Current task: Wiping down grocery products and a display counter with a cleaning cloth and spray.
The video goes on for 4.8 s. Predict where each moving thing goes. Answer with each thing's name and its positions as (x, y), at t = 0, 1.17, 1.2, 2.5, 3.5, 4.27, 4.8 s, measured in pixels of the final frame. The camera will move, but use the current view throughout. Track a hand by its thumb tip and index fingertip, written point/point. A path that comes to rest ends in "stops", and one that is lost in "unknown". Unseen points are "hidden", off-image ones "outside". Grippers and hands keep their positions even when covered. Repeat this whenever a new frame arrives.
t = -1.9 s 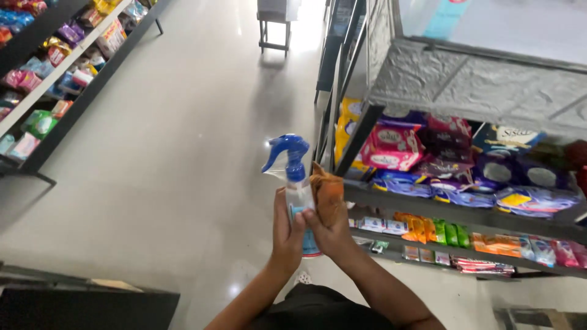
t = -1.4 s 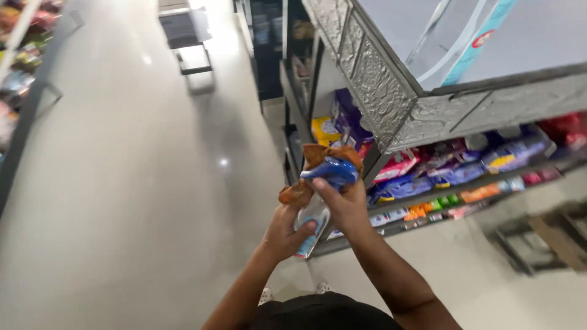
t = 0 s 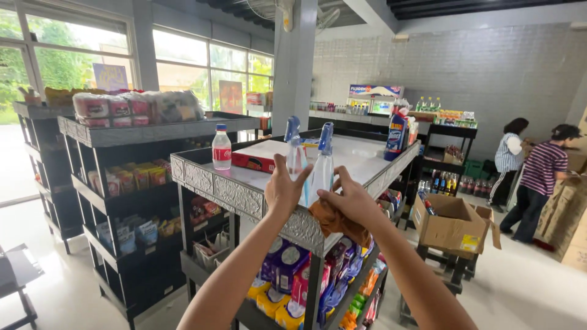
orange cleaning cloth: (338, 220) (421, 296) (429, 297) (508, 243) (451, 188) (430, 198) (469, 187)
clear spray bottle with blue trigger: (295, 154) (279, 172) (279, 172) hidden hidden hidden hidden
clear spray bottle with blue trigger: hidden hidden hidden (425, 206) (425, 206) (443, 200) (458, 195)
left hand: (312, 165)/(283, 159) (413, 310)/(403, 294) (420, 309)/(409, 294) (490, 243)/(487, 243) (435, 205)/(433, 206) (434, 229)/(432, 228) (464, 204)/(456, 199)
right hand: (318, 194)/(334, 175) (446, 291)/(439, 293) (453, 291)/(446, 294) (516, 239)/(517, 237) (455, 187)/(453, 183) (429, 199)/(429, 196) (466, 186)/(465, 185)

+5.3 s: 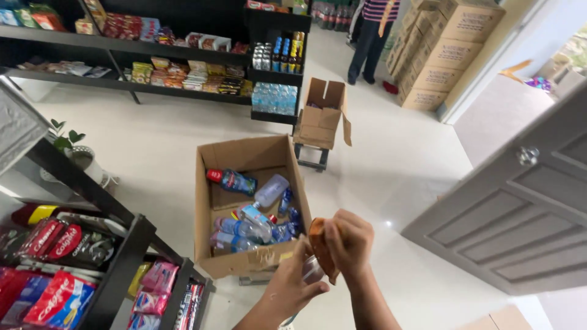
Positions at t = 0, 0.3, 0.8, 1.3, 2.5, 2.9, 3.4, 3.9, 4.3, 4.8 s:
orange cleaning cloth: (321, 246) (367, 300) outside outside hidden hidden hidden hidden hidden hidden
clear spray bottle with blue trigger: (310, 270) outside outside outside hidden hidden hidden hidden hidden hidden
left hand: (333, 290)/(314, 250) outside/(313, 317) outside outside unknown
right hand: (330, 222)/(330, 232) (348, 322)/(344, 312) outside outside unknown

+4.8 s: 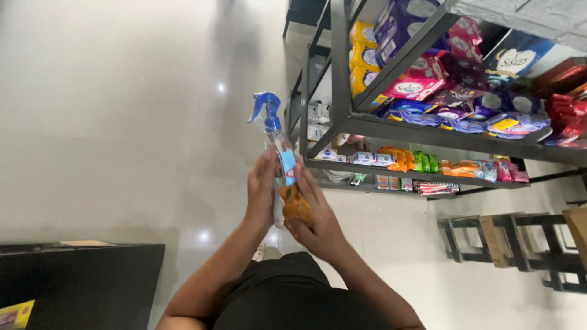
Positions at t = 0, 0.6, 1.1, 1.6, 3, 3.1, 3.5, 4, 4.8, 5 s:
orange cleaning cloth: (296, 207) (364, 190) (415, 198) (405, 211) outside outside outside outside outside outside
clear spray bottle with blue trigger: (281, 160) (354, 189) (417, 170) (447, 179) outside outside outside outside outside outside
left hand: (272, 155)/(286, 155) (353, 202)/(348, 170) (416, 186)/(391, 160) (451, 194)/(431, 167) outside outside outside outside outside outside
right hand: (292, 211)/(300, 164) (377, 164)/(363, 160) (405, 196)/(405, 171) (396, 212)/(398, 182) outside outside outside outside outside outside

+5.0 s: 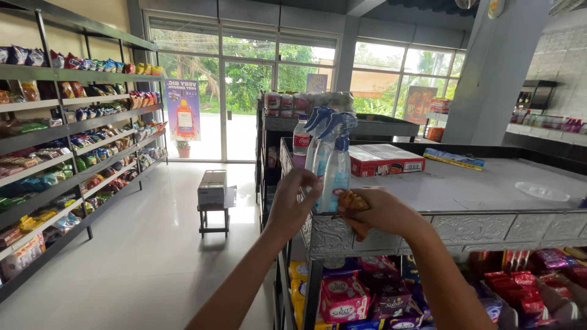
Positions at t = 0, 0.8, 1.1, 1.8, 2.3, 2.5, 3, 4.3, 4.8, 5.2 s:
orange cleaning cloth: (354, 211) outside outside outside outside outside outside outside outside outside
left hand: (321, 185)/(313, 178) outside outside outside outside outside outside outside outside outside
right hand: (344, 215)/(344, 201) outside outside outside outside outside outside outside outside outside

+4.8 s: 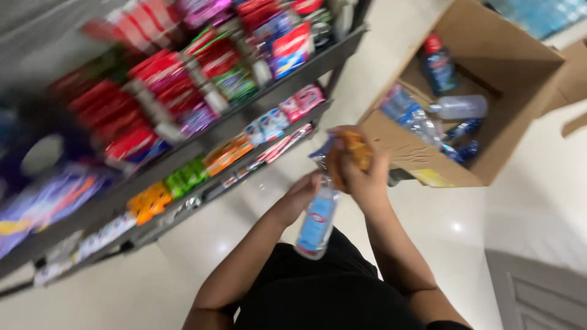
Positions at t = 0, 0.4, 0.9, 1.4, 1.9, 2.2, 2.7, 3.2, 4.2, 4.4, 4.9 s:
orange cleaning cloth: (349, 154) (351, 193) (313, 201) (306, 228) (282, 298) (284, 324) outside outside outside outside hidden
clear spray bottle with blue trigger: (321, 202) (271, 248) (289, 253) (306, 222) (221, 282) outside outside outside outside hidden hidden
left hand: (318, 180)/(336, 175) (267, 238)/(280, 217) (279, 241)/(289, 217) (290, 218)/(294, 192) (204, 295)/(224, 258) outside/(197, 314) outside outside outside unknown
right hand: (339, 148)/(334, 138) (328, 196)/(325, 172) (298, 202)/(295, 181) (306, 232)/(306, 189) (284, 322)/(267, 298) (266, 329)/(242, 302) outside outside outside outside unknown

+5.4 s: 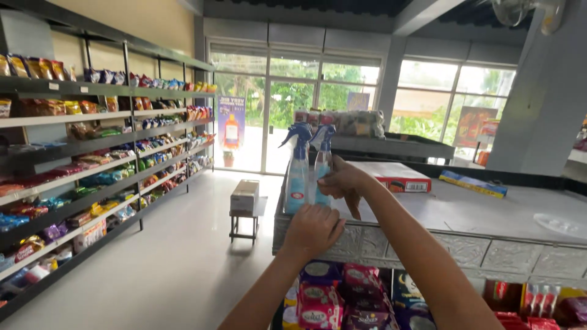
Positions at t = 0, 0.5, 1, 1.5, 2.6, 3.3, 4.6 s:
orange cleaning cloth: (349, 200) (352, 212) (496, 286) outside outside outside outside
left hand: (344, 222)/(331, 221) (344, 224)/(334, 222) (477, 291)/(469, 269) outside outside outside outside
right hand: (321, 182)/(320, 163) (337, 203)/(339, 197) (493, 281)/(509, 281) outside outside outside outside

